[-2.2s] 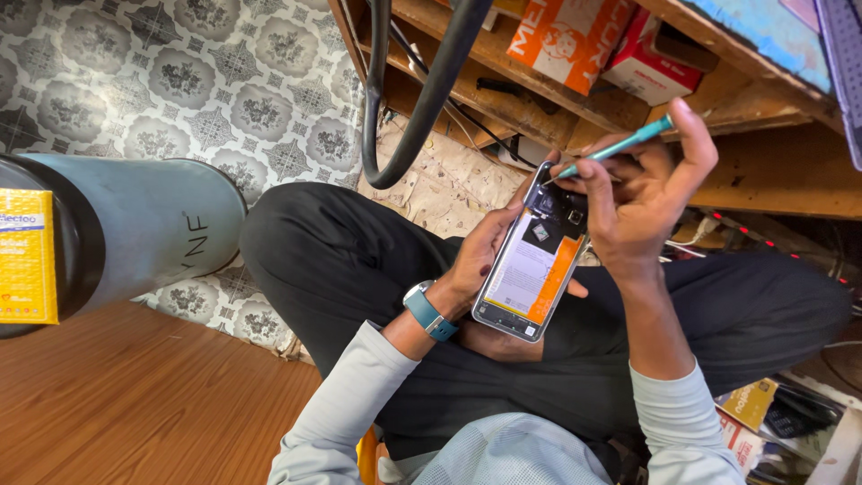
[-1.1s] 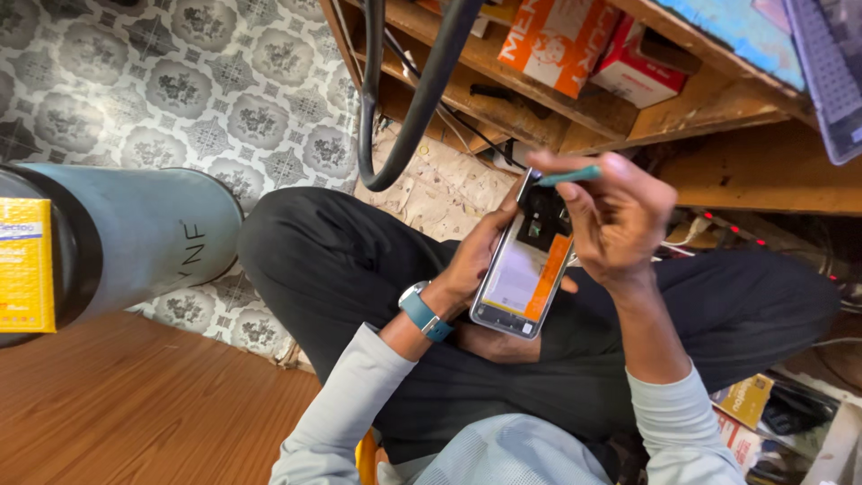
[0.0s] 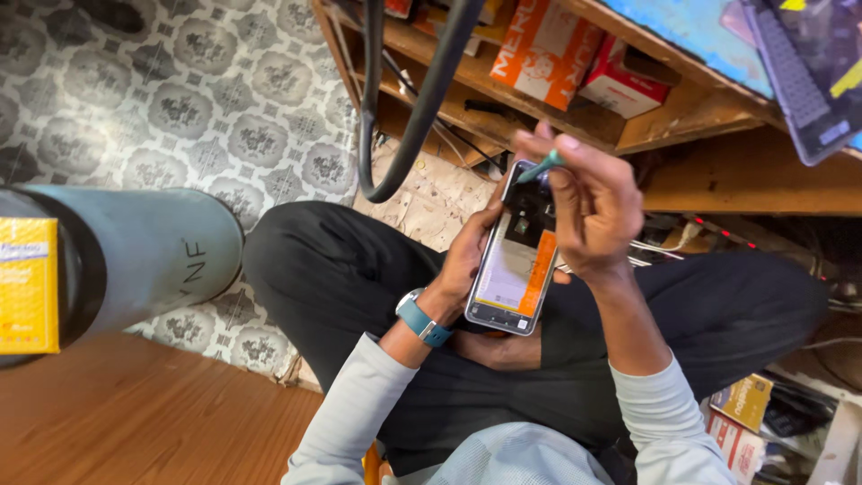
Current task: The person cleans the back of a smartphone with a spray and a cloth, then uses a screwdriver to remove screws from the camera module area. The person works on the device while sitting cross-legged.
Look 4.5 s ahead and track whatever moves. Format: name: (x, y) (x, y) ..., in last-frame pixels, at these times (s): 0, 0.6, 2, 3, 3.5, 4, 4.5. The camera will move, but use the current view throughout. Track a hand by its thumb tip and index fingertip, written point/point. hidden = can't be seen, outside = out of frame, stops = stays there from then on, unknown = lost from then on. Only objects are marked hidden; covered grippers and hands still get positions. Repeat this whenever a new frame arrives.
teal precision screwdriver: (537, 168) (544, 171) (623, 124) (566, 152) (573, 166) (560, 166) (554, 160)
left hand: (498, 203)/(538, 181) (495, 203)/(536, 190) (499, 202)/(525, 154) (503, 205)/(538, 173) (510, 210)/(554, 210) (511, 204)/(535, 156) (511, 204)/(535, 162)
right hand: (547, 170)/(571, 146) (547, 170)/(572, 145) (585, 145)/(703, 89) (545, 164)/(603, 134) (546, 172)/(605, 145) (571, 156)/(608, 131) (561, 142)/(589, 125)

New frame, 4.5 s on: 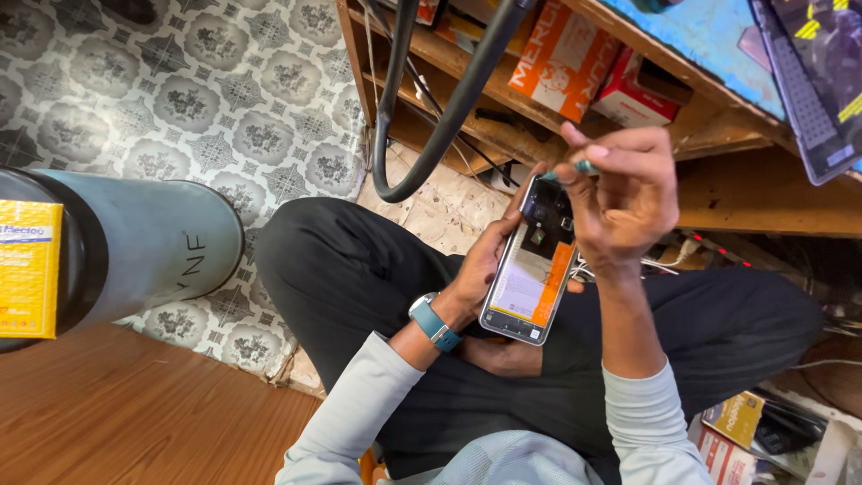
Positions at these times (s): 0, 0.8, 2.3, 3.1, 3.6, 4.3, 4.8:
smartphone with back cover removed: (532, 260) (534, 261) (524, 251) (519, 248) (522, 252) (523, 269) (524, 250)
teal precision screwdriver: (566, 171) (577, 167) (565, 185) (555, 211) (563, 212) (523, 209) (590, 191)
left hand: (518, 213)/(542, 176) (517, 218)/(545, 179) (505, 211)/(528, 164) (500, 210)/(520, 163) (502, 212)/(523, 163) (513, 217)/(554, 219) (504, 209)/(528, 165)
right hand: (573, 155)/(601, 140) (579, 169)/(613, 142) (549, 185)/(560, 166) (547, 220)/(552, 201) (547, 216)/(545, 192) (525, 221)/(541, 187) (573, 201)/(581, 178)

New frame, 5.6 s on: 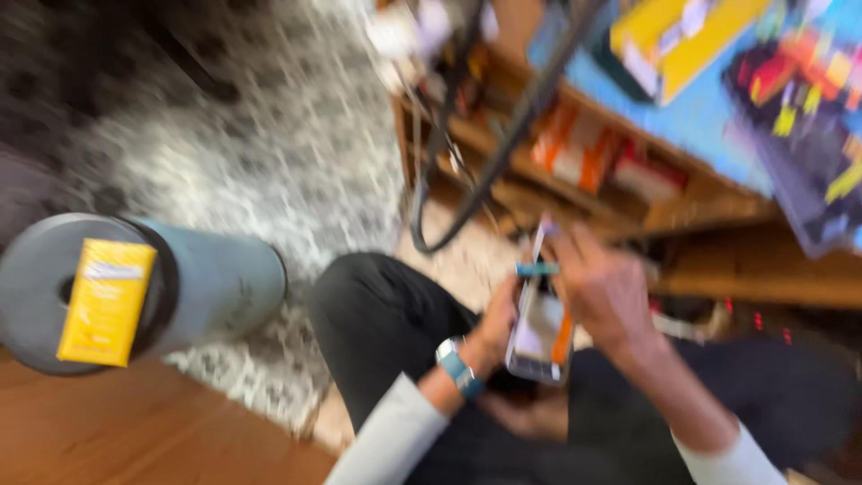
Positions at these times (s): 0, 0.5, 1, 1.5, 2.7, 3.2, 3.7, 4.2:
smartphone with back cover removed: (544, 310) (554, 312) (548, 304) (538, 294) (549, 265) (546, 262) (560, 257) (564, 274)
teal precision screwdriver: (541, 269) (537, 261) (584, 284) (602, 253) (655, 337) (647, 339) (632, 349) (648, 355)
left hand: (524, 267)/(560, 273) (538, 260)/(569, 263) (522, 270)/(544, 236) (504, 260)/(556, 258) (505, 249)/(580, 232) (504, 255)/(571, 229) (517, 251)/(583, 236) (516, 250)/(586, 241)
right hand: (555, 263)/(549, 227) (541, 269)/(547, 242) (582, 292)/(585, 266) (599, 273)/(602, 254) (618, 340)/(725, 337) (615, 333)/(705, 344) (613, 335)/(672, 356) (635, 352)/(701, 363)

